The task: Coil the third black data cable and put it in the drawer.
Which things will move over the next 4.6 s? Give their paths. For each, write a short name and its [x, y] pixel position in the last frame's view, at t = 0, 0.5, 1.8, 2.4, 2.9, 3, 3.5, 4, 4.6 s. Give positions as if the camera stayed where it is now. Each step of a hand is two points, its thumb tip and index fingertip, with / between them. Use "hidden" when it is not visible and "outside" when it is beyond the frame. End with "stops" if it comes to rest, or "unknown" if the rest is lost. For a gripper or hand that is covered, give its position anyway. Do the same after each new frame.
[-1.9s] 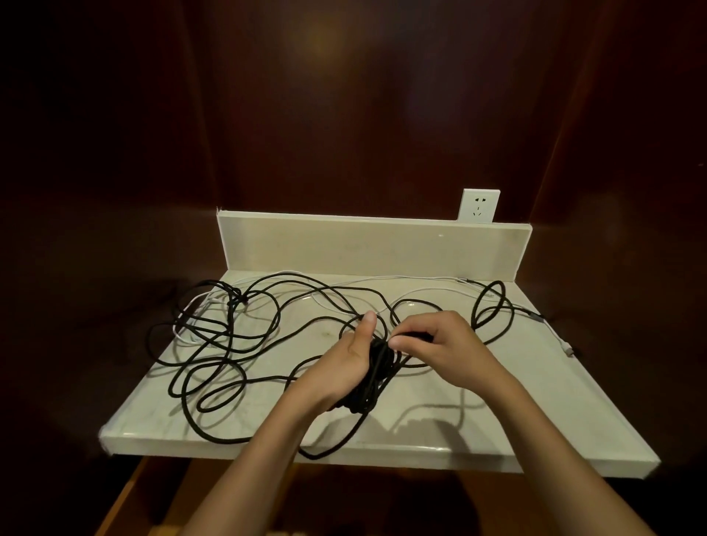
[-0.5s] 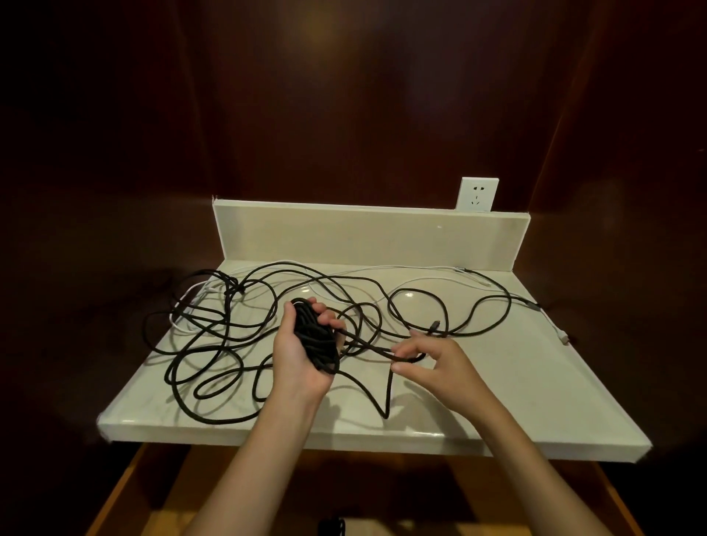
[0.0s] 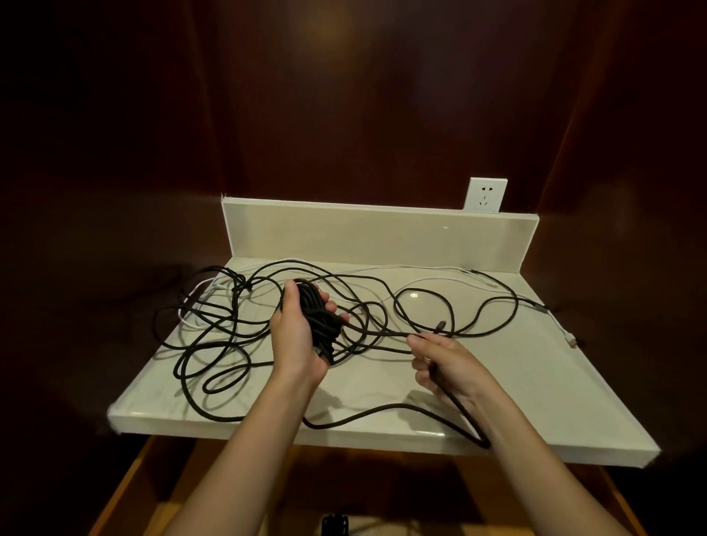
long black data cable: [320, 323] [335, 334] [345, 359] [327, 341] [368, 385] [371, 389] [366, 392] [329, 348] [320, 341]
left hand: [291, 279]/[321, 289] [339, 282]/[342, 317] [339, 313]/[365, 319] [309, 294]/[325, 311] [369, 312]/[393, 378] [373, 314]/[396, 390] [402, 367]/[406, 396] [314, 309]/[345, 317] [311, 301]/[322, 312]
right hand: [403, 341]/[409, 343] [389, 366]/[376, 376] [396, 338]/[409, 364] [397, 375]/[384, 371] [377, 356]/[384, 345] [375, 352]/[384, 343] [388, 335]/[389, 341] [404, 332]/[402, 345] [409, 362]/[404, 364]

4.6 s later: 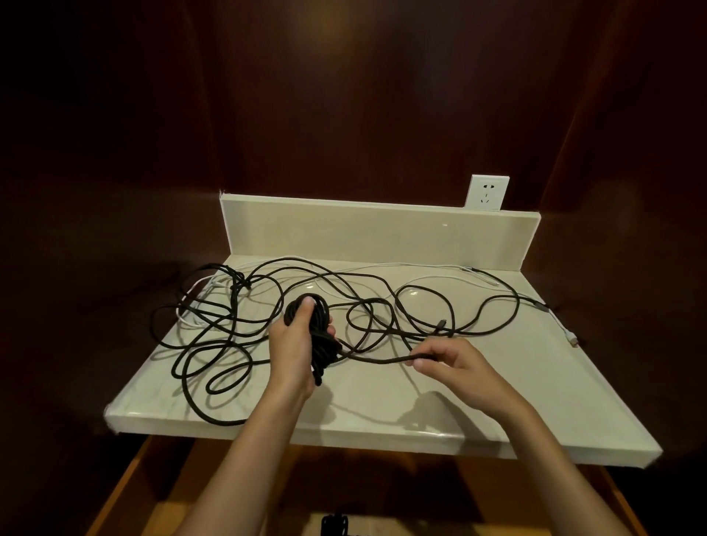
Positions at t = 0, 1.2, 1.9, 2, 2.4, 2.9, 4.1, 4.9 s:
long black data cable: [320, 340] [371, 394] [373, 389] [374, 391] [389, 376] [385, 374] [368, 369] [336, 327]
left hand: [311, 300]/[322, 311] [410, 372]/[405, 376] [385, 314]/[416, 359] [378, 311]/[413, 361] [417, 341]/[412, 355] [401, 360]/[398, 378] [385, 343]/[390, 349] [320, 296]/[337, 300]
right hand: [410, 362]/[405, 364] [373, 339]/[367, 344] [376, 329]/[387, 361] [374, 331]/[383, 361] [390, 315]/[384, 335] [400, 303]/[387, 331] [386, 311]/[392, 334] [390, 311]/[386, 331]

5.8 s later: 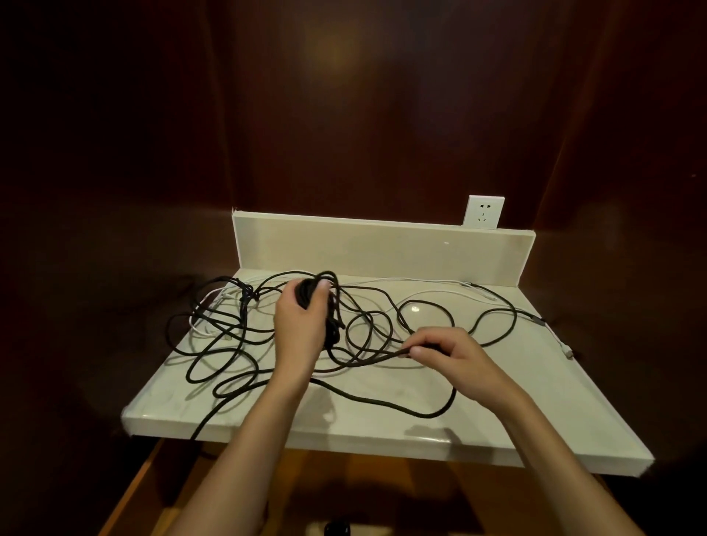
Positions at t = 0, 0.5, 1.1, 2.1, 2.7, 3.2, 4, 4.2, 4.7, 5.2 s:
long black data cable: [330, 318] [380, 365] [350, 332] [360, 336] [386, 360] [381, 363] [376, 362] [377, 353] [327, 319] [339, 318]
left hand: [325, 279]/[324, 286] [398, 320]/[407, 349] [344, 309]/[357, 312] [371, 305]/[368, 313] [390, 305]/[410, 321] [370, 297]/[402, 337] [393, 354]/[394, 360] [389, 340]/[398, 340] [323, 302]/[341, 297] [331, 304]/[335, 305]
right hand: [408, 348]/[396, 353] [388, 315]/[395, 319] [400, 327]/[397, 334] [405, 334]/[399, 345] [386, 316]/[378, 318] [383, 323]/[374, 322] [415, 323]/[409, 320] [406, 309]/[407, 317] [399, 336]/[388, 342] [401, 356]/[393, 354]

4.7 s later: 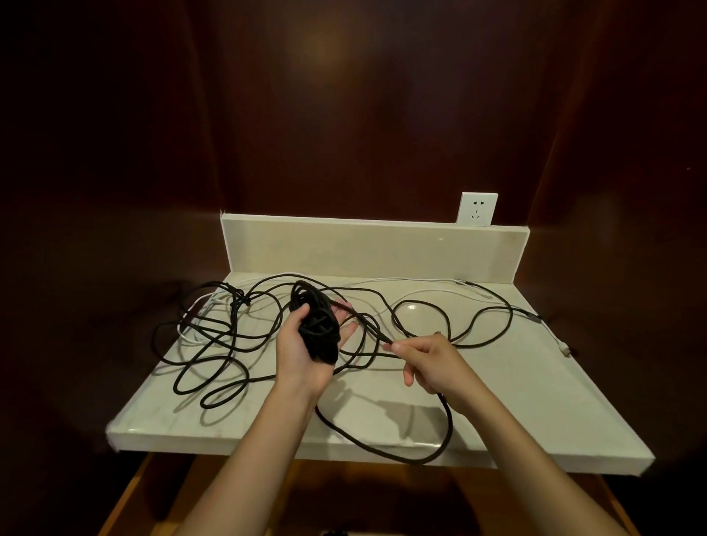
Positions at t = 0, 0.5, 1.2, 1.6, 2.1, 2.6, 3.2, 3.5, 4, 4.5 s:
long black data cable: [318, 325] [330, 323] [372, 389] [358, 365] [317, 327] [308, 321] [368, 375] [374, 397] [363, 371] [347, 345]
left hand: [313, 307]/[332, 302] [322, 309]/[325, 310] [397, 368]/[397, 373] [376, 343]/[382, 356] [306, 303]/[324, 297] [297, 301]/[316, 295] [385, 326]/[385, 355] [408, 372]/[397, 385] [381, 344]/[389, 358] [341, 315]/[364, 318]
right hand: [393, 341]/[381, 347] [394, 361]/[387, 359] [382, 350]/[414, 341] [404, 314]/[397, 324] [403, 338]/[396, 347] [394, 362]/[396, 372] [394, 341]/[396, 336] [387, 359]/[399, 350] [406, 323]/[392, 319] [394, 329]/[383, 332]

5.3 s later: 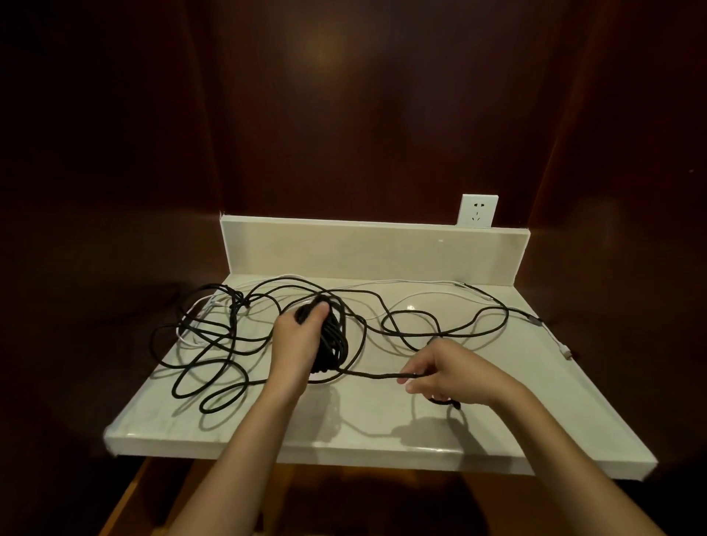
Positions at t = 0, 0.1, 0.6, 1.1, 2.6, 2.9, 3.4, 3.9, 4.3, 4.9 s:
long black data cable: [328, 337] [341, 355] [372, 398] [356, 377] [321, 328] [301, 305] [340, 338] [320, 312] [296, 304] [344, 328]
left hand: [322, 305]/[325, 319] [345, 321]/[340, 338] [411, 373]/[402, 388] [374, 349]/[388, 368] [323, 292]/[343, 305] [293, 271]/[313, 271] [350, 309]/[364, 321] [305, 289]/[320, 286] [277, 288]/[297, 273] [346, 301]/[339, 319]
right hand: [406, 387]/[400, 387] [404, 373]/[400, 373] [391, 362]/[408, 355] [394, 330]/[404, 346] [393, 317]/[400, 353] [423, 308]/[439, 347] [446, 263]/[431, 260] [436, 296]/[430, 315] [414, 329]/[422, 357] [406, 326]/[404, 327]

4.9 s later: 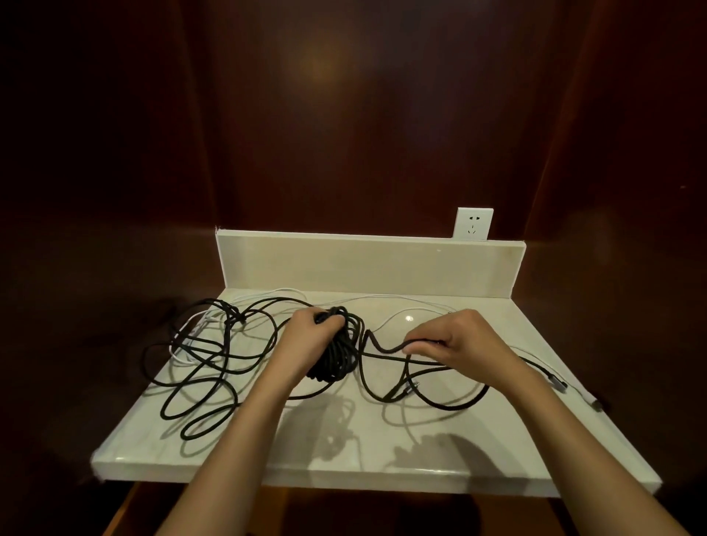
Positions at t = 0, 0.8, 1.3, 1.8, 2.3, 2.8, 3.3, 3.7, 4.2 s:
long black data cable: [339, 347] [307, 305] [308, 264] [315, 267] [315, 266] [371, 328] [368, 356] [366, 358] [369, 363]
left hand: [341, 318]/[334, 337] [296, 275]/[306, 278] [291, 237]/[302, 238] [301, 237]/[311, 243] [304, 232]/[310, 244] [388, 271]/[400, 312] [396, 329]/[398, 338] [400, 323]/[403, 319] [398, 322]/[404, 334]
right hand: [401, 345]/[400, 345] [410, 329]/[414, 329] [431, 275]/[419, 283] [442, 251]/[426, 235] [430, 305]/[426, 320] [411, 249]/[404, 262] [400, 274]/[410, 294] [393, 277]/[372, 280] [391, 293]/[373, 305]

